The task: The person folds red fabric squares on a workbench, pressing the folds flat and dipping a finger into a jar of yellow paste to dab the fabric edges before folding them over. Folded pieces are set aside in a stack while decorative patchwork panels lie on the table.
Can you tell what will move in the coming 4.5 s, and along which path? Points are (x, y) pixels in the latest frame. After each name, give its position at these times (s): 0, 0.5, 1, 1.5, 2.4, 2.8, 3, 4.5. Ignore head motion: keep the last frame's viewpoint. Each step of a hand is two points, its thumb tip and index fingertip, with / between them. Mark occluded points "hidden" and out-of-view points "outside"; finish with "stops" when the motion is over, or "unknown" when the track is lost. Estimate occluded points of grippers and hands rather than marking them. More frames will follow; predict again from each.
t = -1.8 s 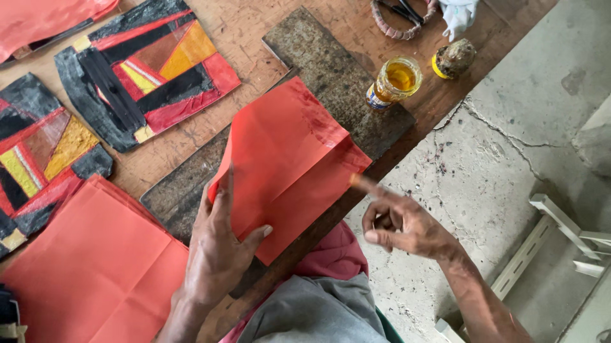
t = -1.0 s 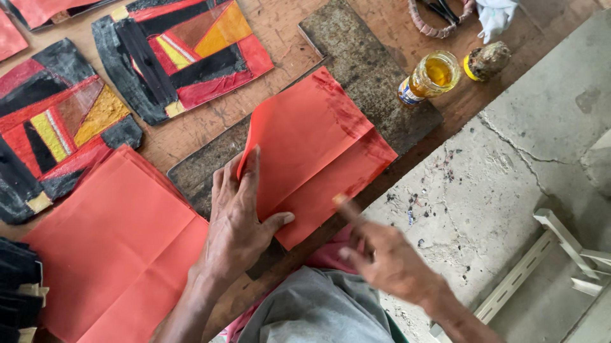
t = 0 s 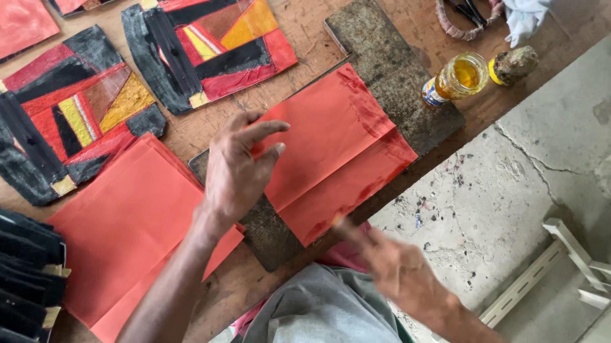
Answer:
left hand: (282, 150)/(284, 126) (277, 128)/(284, 110) (297, 117)/(306, 109) (292, 120)/(307, 109) (296, 117)/(310, 103) stops
right hand: (364, 250)/(341, 216) (392, 225)/(388, 185) (451, 178)/(457, 127) (448, 128)/(449, 100) (392, 231)/(391, 169) (390, 222)/(392, 160) (379, 232)/(374, 169) (366, 242)/(355, 187)

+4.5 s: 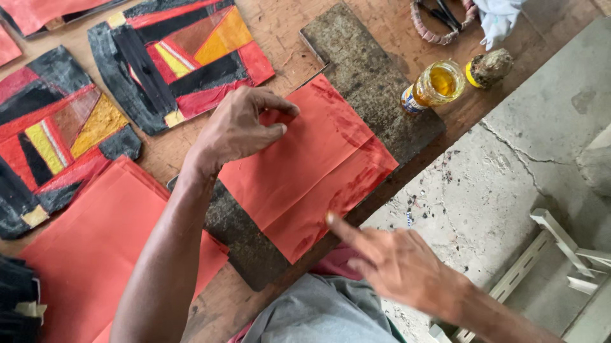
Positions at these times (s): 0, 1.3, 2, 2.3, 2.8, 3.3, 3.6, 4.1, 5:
right hand: (355, 252)/(341, 197) (494, 133)/(509, 99) (337, 288)/(309, 222) (330, 287)/(300, 231) (348, 272)/(300, 231) (343, 269)/(300, 231) (349, 279)/(324, 235) (441, 121)/(452, 97) (339, 296)/(313, 243)

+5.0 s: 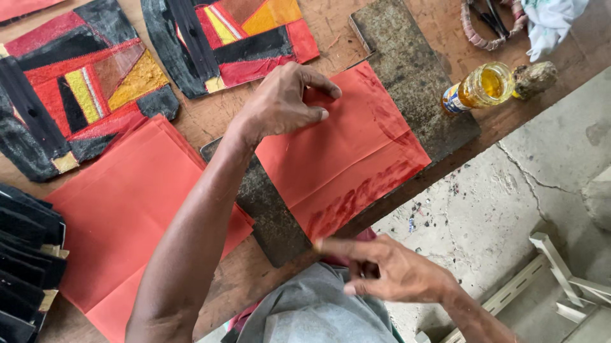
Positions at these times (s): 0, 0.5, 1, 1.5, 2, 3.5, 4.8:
red fabric square with glued edges: (340, 152) (340, 152) (340, 152) (340, 152) (340, 152) (340, 151) (370, 130)
left hand: (319, 111)/(334, 94) (320, 111)/(336, 92) (316, 115)/(331, 96) (316, 113)/(330, 95) (318, 110)/(330, 95) (321, 112)/(331, 88) (309, 101)/(318, 90)
right hand: (350, 285)/(330, 230) (341, 293)/(323, 215) (367, 252)/(360, 193) (430, 203)/(432, 155) (474, 124)/(493, 97) (395, 204)/(390, 159) (485, 168)/(485, 143)

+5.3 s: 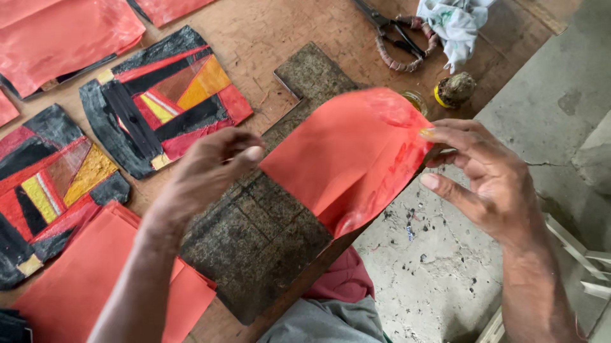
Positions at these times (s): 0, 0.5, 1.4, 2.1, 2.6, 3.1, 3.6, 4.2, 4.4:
red fabric square with glued edges: (346, 157) (458, 169) (368, 192) (239, 62) (285, 139) (297, 173) (293, 179) stops
left hand: (261, 153)/(261, 144) (350, 158)/(358, 120) (283, 222)/(304, 199) (222, 92)/(179, 24) (290, 184)/(245, 148) (304, 229)/(262, 183) (297, 235)/(257, 186) (294, 237)/(255, 188) (292, 237)/(256, 186)
right hand: (426, 180)/(428, 137) (552, 246)/(550, 164) (559, 164)/(530, 129) (438, 159)/(440, 113) (409, 156)/(401, 121) (426, 156)/(415, 105) (457, 204)/(483, 150) (374, 262)/(367, 199) (373, 266)/(361, 212)

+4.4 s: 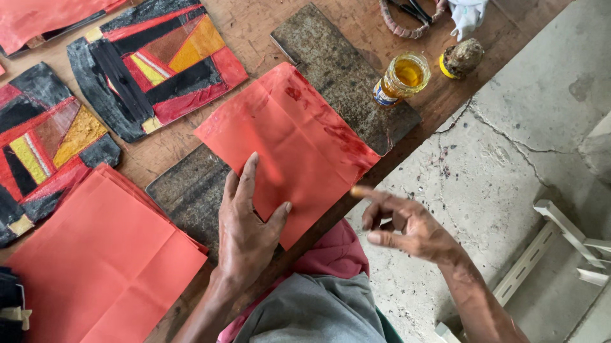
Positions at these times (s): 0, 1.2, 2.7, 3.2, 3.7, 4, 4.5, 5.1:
left hand: (287, 207)/(250, 154) (276, 202)/(253, 145) (269, 109)/(260, 98) (262, 108)/(244, 110) (268, 101)/(236, 109) (265, 89)/(241, 109) (263, 114)/(248, 107) (265, 111)/(247, 110)
right hand: (368, 239)/(358, 185) (310, 290)/(288, 244) (330, 272)/(288, 237) (393, 197)/(381, 155) (440, 149)/(440, 87) (409, 125)/(409, 92) (451, 135)/(452, 97) (362, 226)/(354, 167)

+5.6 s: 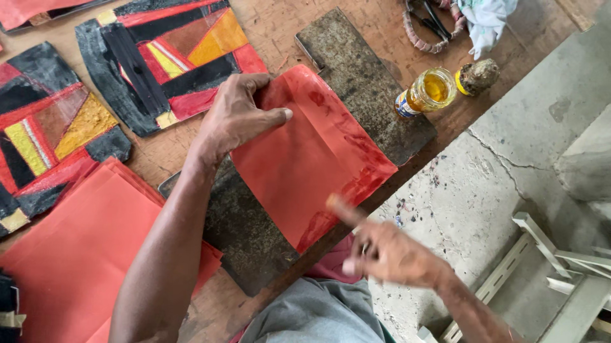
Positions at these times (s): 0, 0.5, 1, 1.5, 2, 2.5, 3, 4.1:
red fabric square with glued edges: (309, 157) (312, 156) (314, 152) (313, 155) (312, 158) (310, 154) (309, 154) (328, 163)
left hand: (283, 113)/(265, 109) (286, 111)/(269, 106) (289, 107)/(271, 104) (287, 108)/(270, 106) (286, 110)/(276, 102) (285, 110)/(270, 105) (283, 110)/(265, 109) (331, 138)/(329, 123)
right hand: (348, 267)/(336, 199) (338, 279)/(316, 207) (332, 281)/(299, 222) (336, 282)/(305, 213) (360, 250)/(334, 189) (386, 223)/(367, 160) (382, 223)/(360, 165) (459, 214)/(463, 162)

